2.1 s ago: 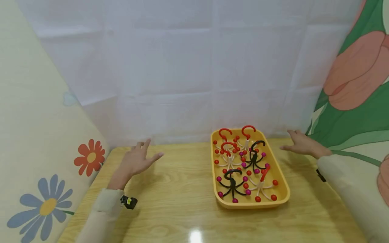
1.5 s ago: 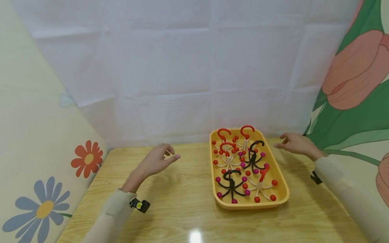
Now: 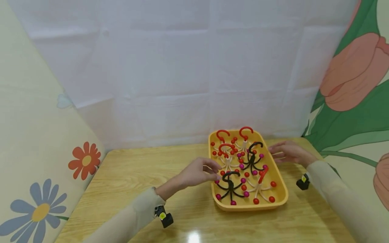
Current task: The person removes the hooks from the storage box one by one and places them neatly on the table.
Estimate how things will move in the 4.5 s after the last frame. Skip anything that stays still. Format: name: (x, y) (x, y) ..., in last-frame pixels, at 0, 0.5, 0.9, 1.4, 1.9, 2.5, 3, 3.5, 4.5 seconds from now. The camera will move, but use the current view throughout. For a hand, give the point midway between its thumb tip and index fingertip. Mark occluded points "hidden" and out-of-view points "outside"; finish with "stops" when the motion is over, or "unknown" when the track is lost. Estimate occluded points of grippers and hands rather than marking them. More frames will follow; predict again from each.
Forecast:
black hook with magenta ball tips: (231, 186) (231, 186) (231, 186) (231, 187) (231, 186) (231, 186) (232, 186) (232, 184) (228, 176)
left hand: (208, 173) (215, 177) (217, 177) (216, 177) (215, 176) (215, 175) (216, 176) (217, 173) (210, 161)

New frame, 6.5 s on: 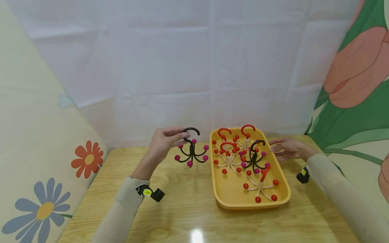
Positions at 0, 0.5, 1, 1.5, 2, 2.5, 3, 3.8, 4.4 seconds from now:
left hand: (175, 132) (173, 131) (174, 132) (176, 133) (177, 133) (175, 133) (174, 134) (178, 129) (201, 134)

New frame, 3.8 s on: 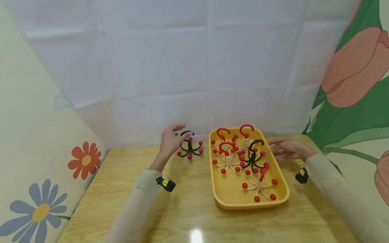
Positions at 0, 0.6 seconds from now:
left hand: (177, 129) (200, 134)

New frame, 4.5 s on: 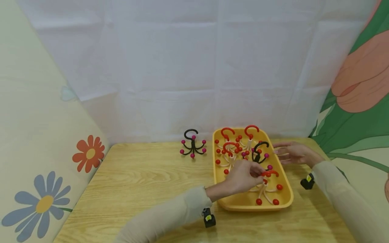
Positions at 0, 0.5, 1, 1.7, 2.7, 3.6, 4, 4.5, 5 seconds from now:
white and red hook: (264, 187) (265, 187) (261, 181) (238, 166) (192, 150) (173, 146) (172, 148) stops
left hand: (251, 175) (253, 172) (248, 163) (223, 148) (173, 132) (156, 132) (155, 134) stops

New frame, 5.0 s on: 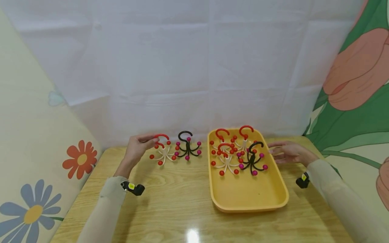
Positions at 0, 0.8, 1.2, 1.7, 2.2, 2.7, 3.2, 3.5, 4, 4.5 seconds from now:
left hand: (146, 137) (147, 136) (152, 131) (177, 134) (198, 140) (205, 145) (207, 147) stops

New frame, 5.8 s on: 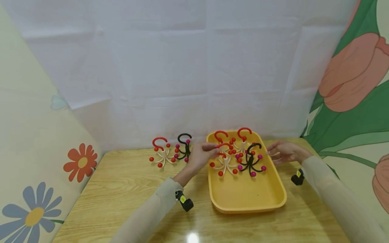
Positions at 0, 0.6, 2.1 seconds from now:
white and red hook: (226, 161) (226, 159) (201, 159)
left hand: (207, 147) (206, 145) (179, 144)

